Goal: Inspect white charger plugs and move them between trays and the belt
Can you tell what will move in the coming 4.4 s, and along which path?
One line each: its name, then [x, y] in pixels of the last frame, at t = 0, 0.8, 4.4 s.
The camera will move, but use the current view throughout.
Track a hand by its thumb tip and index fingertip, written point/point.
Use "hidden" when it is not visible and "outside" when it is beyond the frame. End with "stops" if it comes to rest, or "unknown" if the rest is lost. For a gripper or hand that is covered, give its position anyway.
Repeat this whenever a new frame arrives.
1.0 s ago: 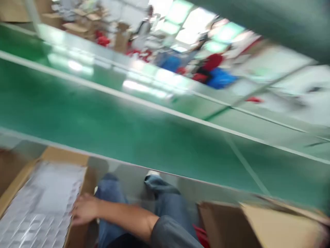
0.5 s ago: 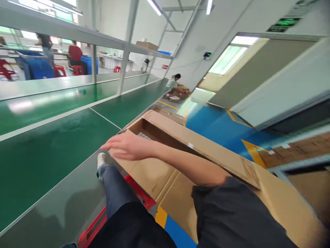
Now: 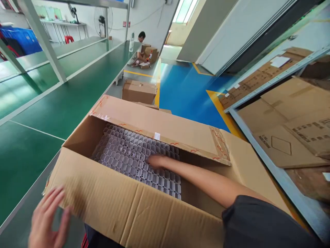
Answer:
right hand: [148, 167]/[149, 165] [129, 153]/[118, 155] unknown

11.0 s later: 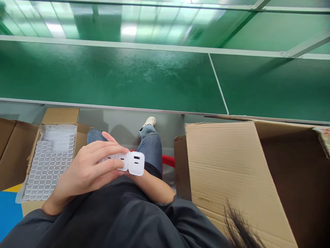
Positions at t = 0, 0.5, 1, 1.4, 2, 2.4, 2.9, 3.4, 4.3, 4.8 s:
row of white charger plugs: [122, 162] [123, 162] [123, 165] [124, 165] [123, 164] [123, 164] [122, 160] [121, 155] [125, 148] [125, 149]
left hand: [120, 167]/[122, 166] [117, 172]/[118, 153] [118, 173]/[118, 153] [118, 173]/[118, 154] [119, 173]/[118, 154] [119, 171]/[118, 153] [119, 169]/[117, 151] [118, 163]/[116, 147] [123, 155]/[119, 142] [122, 155]/[118, 142]

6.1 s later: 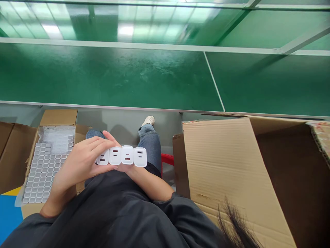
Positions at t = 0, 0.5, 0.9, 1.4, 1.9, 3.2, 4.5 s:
row of white charger plugs: [121, 156] [121, 158] [117, 147] [122, 149] [122, 148] [121, 148] [121, 159]
left hand: [115, 161]/[115, 147] [116, 164]/[116, 148] [114, 154]/[113, 141] [118, 150]/[118, 141] [119, 147]/[117, 142] [117, 150]/[118, 140] [116, 166]/[118, 149]
right hand: [114, 147]/[102, 132] [110, 145]/[100, 133] [128, 144]/[104, 136] [131, 139]/[108, 135] [131, 140]/[115, 141] [131, 142]/[114, 140] [127, 150]/[111, 160]

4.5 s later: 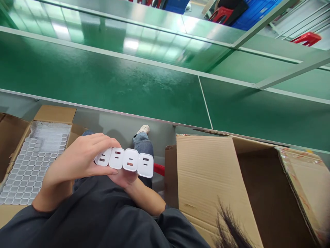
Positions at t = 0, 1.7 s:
left hand: [117, 166]/[120, 150] [121, 165]/[125, 144]
right hand: [129, 152]/[112, 160] [113, 147]/[105, 132]

